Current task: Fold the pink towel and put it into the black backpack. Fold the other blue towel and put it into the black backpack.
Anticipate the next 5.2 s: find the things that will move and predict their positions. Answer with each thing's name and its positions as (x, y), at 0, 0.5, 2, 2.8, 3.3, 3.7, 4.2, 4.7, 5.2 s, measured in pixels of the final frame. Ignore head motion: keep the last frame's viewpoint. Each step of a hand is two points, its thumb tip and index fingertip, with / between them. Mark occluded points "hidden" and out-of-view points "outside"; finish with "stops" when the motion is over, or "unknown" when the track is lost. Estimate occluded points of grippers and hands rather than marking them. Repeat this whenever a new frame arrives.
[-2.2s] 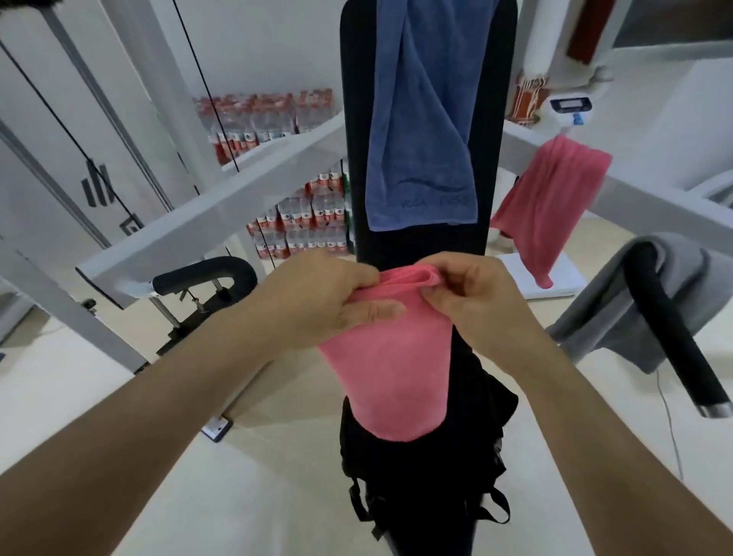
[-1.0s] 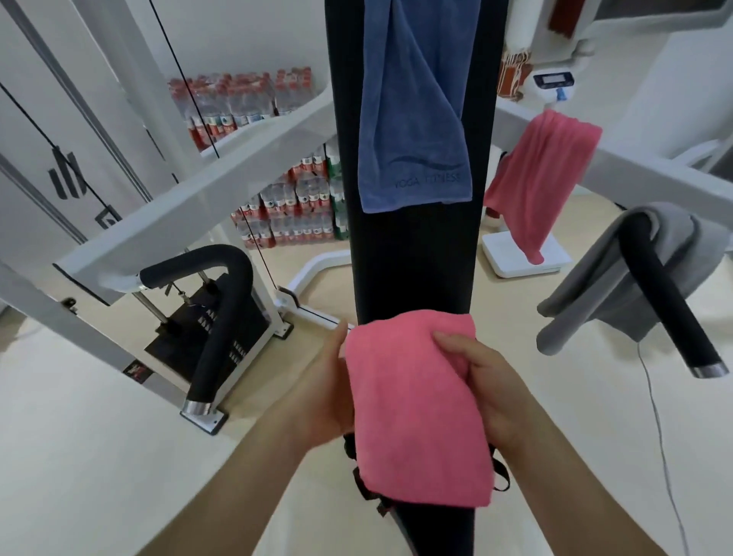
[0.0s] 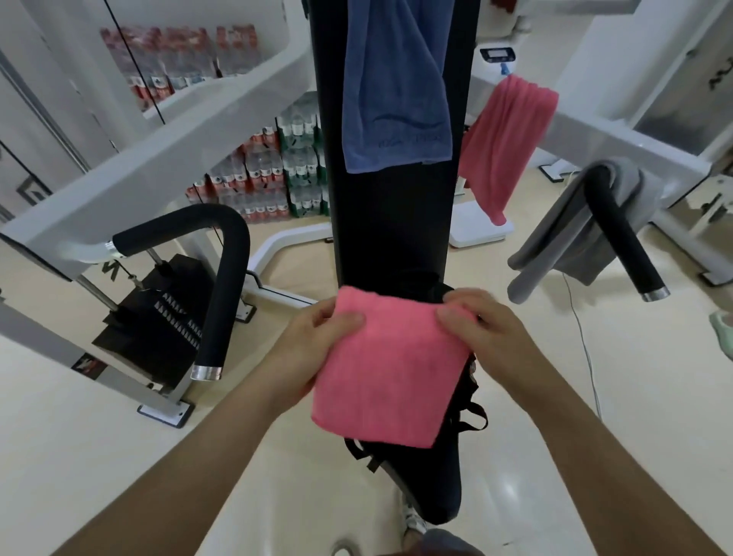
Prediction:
pink towel: (392, 369) (448, 325) (402, 376) hidden hidden hidden hidden hidden hidden
blue towel: (397, 80) (397, 80) (397, 80) (397, 80) (397, 80) (405, 32) (428, 191) (443, 303) (422, 408)
black backpack: (449, 426) (449, 426) (439, 369) (438, 329) (398, 386) stops
left hand: (370, 315)/(374, 313) (437, 308)/(401, 267) (464, 409)/(475, 396) (411, 328)/(409, 298) (372, 182)/(374, 158) (347, 159)/(352, 137) (361, 248)/(379, 238) (426, 232)/(401, 224) (372, 244)/(401, 262)
right hand: (436, 309)/(433, 323) (461, 320)/(437, 317) (411, 359)/(398, 362) (435, 314)/(440, 293) (443, 159)/(453, 121) (428, 139)/(419, 132) (451, 262)/(468, 257) (431, 210)/(412, 233) (437, 266)/(421, 209)

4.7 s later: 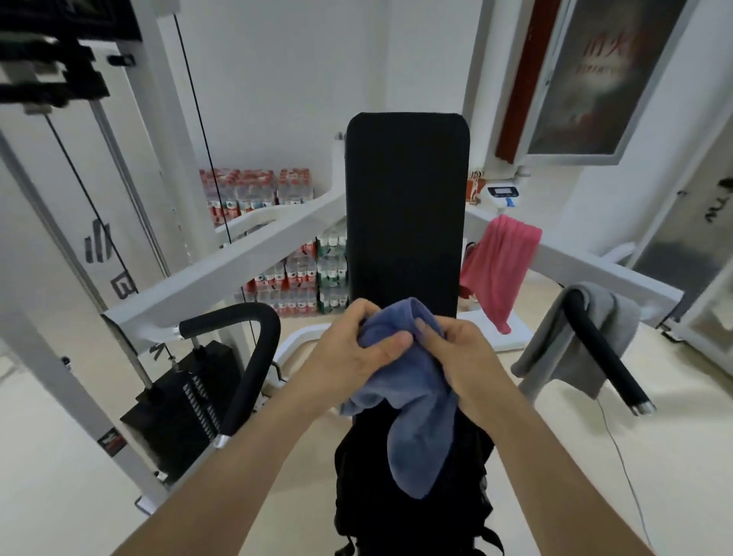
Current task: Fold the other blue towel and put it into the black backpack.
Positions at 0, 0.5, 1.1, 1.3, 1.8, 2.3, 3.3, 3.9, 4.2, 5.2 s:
blue towel: (412, 390) (387, 446) (430, 419) (437, 421) (373, 460) (378, 383) (345, 516) (402, 425) (399, 487) (411, 458)
left hand: (407, 335)/(390, 328) (361, 341)/(382, 356) (307, 444)/(321, 443) (297, 451)/(301, 461) (372, 370)/(357, 374) (251, 335)/(270, 338) (352, 350)/(345, 353) (375, 453)/(379, 473) (393, 344)/(403, 340) (418, 399)/(418, 398)
right hand: (412, 320)/(399, 336) (403, 360)/(397, 320) (534, 280)/(508, 280) (556, 291)/(531, 289) (392, 349)/(410, 369) (428, 332)/(435, 343) (342, 364)/(334, 362) (447, 309)/(433, 306) (426, 380)/(417, 396) (415, 371)/(413, 374)

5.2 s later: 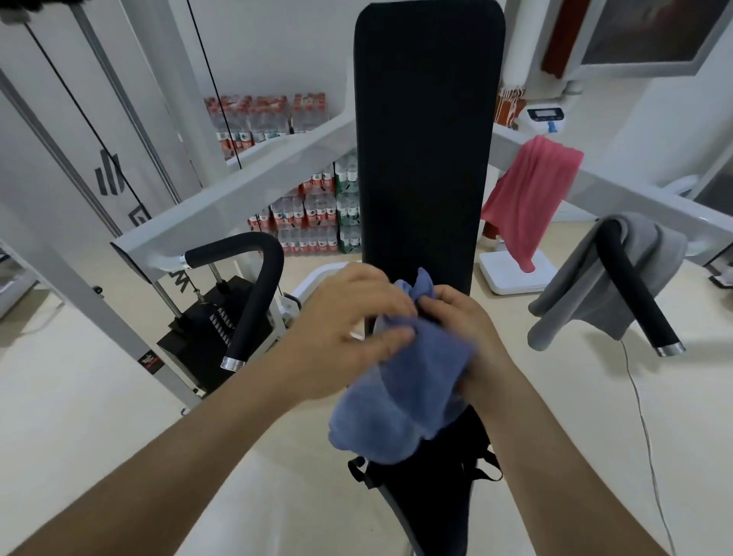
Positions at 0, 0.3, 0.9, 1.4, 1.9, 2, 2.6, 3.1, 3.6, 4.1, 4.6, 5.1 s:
blue towel: (403, 384) (400, 373) (380, 371) (405, 343) (363, 285) (357, 291) (316, 341) (321, 354) (410, 232) (414, 226) (428, 214) (418, 261)
left hand: (410, 325)/(411, 325) (381, 303)/(395, 295) (375, 274)/(379, 277) (388, 344)/(369, 360) (273, 313)/(259, 318) (252, 288)/(254, 290) (206, 274)/(202, 278) (218, 247)/(210, 257) (302, 203)/(309, 195) (342, 178)/(331, 183) (424, 156)/(431, 152) (454, 158)/(443, 159)
right hand: (415, 300)/(411, 303) (399, 297)/(384, 314) (396, 289)/(375, 286) (455, 211)/(441, 205) (475, 211)/(460, 213) (469, 216)/(456, 217) (459, 208)/(445, 239) (409, 273)/(405, 254) (482, 171)/(492, 172) (482, 160)/(486, 168) (451, 155)/(443, 149) (430, 175)/(410, 170)

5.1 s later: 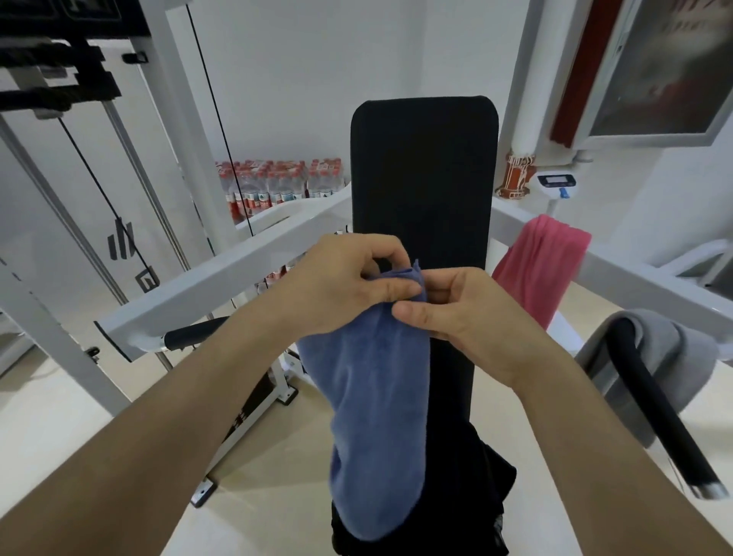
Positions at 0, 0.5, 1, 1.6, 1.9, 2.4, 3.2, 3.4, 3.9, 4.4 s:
blue towel: (378, 395) (383, 364) (423, 405) (355, 446) (393, 473) (385, 434) (355, 471) (367, 505) (426, 459) (447, 369)
black backpack: (452, 499) (452, 499) (452, 499) (452, 499) (452, 499) (452, 499) (452, 499) (452, 499) (452, 499) (432, 499)
left hand: (422, 279)/(411, 279) (395, 301)/(354, 302) (405, 342)/(398, 327) (373, 301)/(352, 297) (327, 375)/(358, 407) (351, 446)/(365, 391) (338, 459)/(316, 385) (342, 494)/(364, 478) (394, 456)/(386, 425) (424, 539)/(438, 536)
right hand: (394, 299)/(376, 288) (433, 290)/(433, 278) (391, 287)/(381, 290) (396, 426)/(358, 419) (410, 436)/(390, 413) (399, 399)/(418, 394) (366, 473)/(379, 409) (379, 510)/(385, 447) (424, 476)/(419, 459) (479, 383)/(464, 374)

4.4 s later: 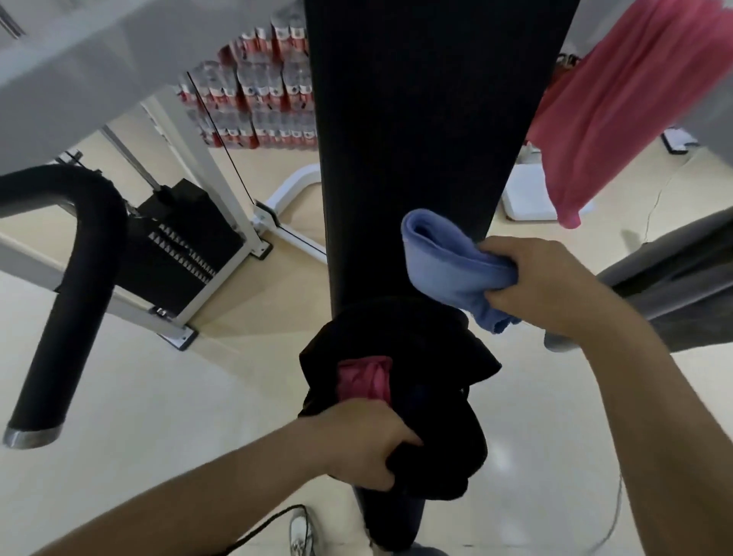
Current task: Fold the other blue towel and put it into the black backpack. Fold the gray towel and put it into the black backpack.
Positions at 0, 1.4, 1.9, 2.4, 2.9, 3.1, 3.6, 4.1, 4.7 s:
gray towel: (670, 287) (670, 287) (670, 287) outside outside (665, 279) (407, 389) (416, 484) (371, 375)
black backpack: (407, 384) (374, 458) hidden hidden hidden hidden hidden hidden hidden
left hand: (393, 468)/(411, 462) (340, 369)/(370, 314) (558, 397)/(595, 392) outside outside outside unknown
right hand: (499, 293)/(482, 283) (456, 327)/(442, 314) outside outside outside unknown

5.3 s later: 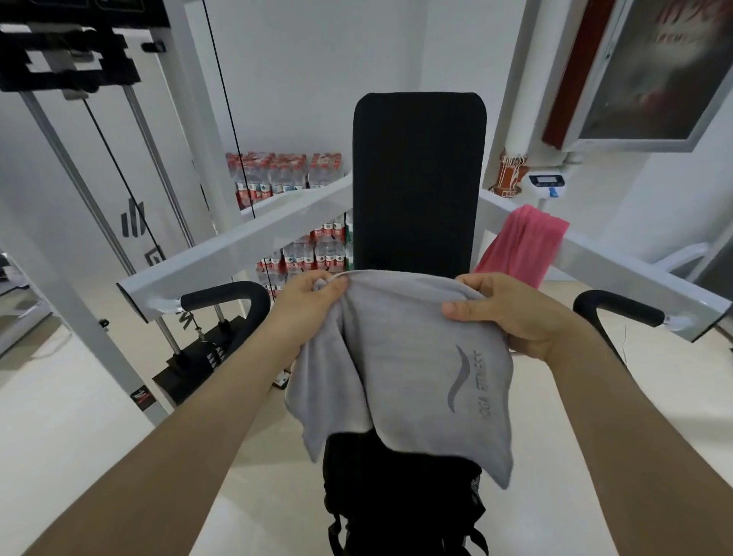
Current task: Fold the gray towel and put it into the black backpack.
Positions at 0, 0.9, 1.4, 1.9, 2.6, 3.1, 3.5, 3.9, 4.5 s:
gray towel: (407, 367) (369, 401) (368, 397) (362, 403) (403, 370) (385, 341) (339, 358) (231, 298) (221, 309)
left hand: (348, 273)/(345, 297) (382, 320)/(383, 314) (372, 292)/(376, 290) (376, 288)/(372, 288) (372, 394)/(363, 387) (328, 326)/(309, 330) (254, 286)/(246, 290) (125, 248)/(111, 258) (143, 256)/(123, 250)
right hand: (441, 312)/(432, 308) (377, 288)/(363, 300) (384, 281)/(369, 279) (381, 285)/(366, 281) (453, 246)/(440, 244) (461, 253)/(452, 260) (404, 229)/(400, 240) (272, 183)/(273, 196) (221, 251)/(231, 223)

